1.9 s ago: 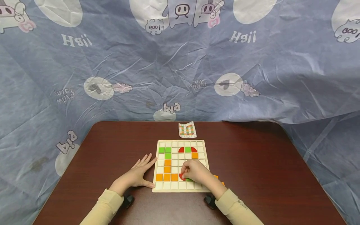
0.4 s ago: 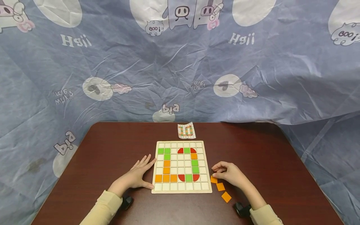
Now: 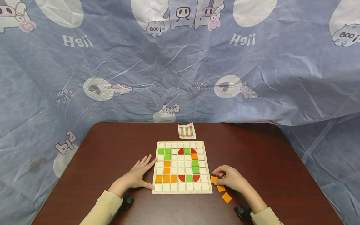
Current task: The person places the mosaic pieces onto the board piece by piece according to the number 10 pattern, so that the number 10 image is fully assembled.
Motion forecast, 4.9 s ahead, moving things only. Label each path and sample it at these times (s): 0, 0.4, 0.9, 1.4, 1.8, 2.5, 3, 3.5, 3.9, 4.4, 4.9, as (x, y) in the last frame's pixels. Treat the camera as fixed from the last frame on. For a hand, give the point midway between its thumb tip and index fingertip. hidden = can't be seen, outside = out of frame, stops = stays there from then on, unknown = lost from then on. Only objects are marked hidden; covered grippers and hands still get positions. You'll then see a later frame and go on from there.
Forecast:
orange square mosaic tile: (214, 179) (214, 179) (215, 177) (204, 164) (188, 163) (182, 168) stops
right hand: (217, 180) (218, 181) (218, 178) (208, 166) (192, 164) (185, 167) (184, 170) (185, 169) (193, 165) (213, 170) (221, 185)

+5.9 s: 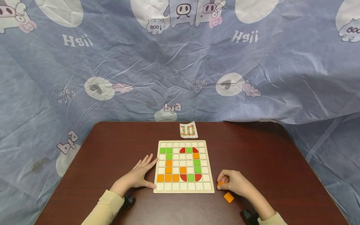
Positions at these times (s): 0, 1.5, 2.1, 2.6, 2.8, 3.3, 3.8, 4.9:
orange square mosaic tile: (221, 184) (184, 161) stops
right hand: (222, 186) (188, 161) (187, 162) (188, 161) (191, 158) (213, 165) (226, 186) (230, 198)

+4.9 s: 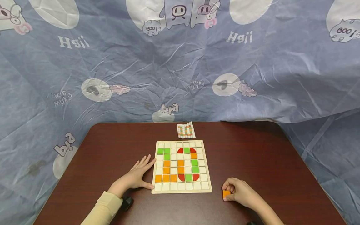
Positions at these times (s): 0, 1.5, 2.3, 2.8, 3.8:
orange square mosaic tile: (227, 195) (192, 154) (181, 153) (180, 156) (180, 157)
right hand: (227, 196) (197, 155) (185, 153) (184, 155) unknown

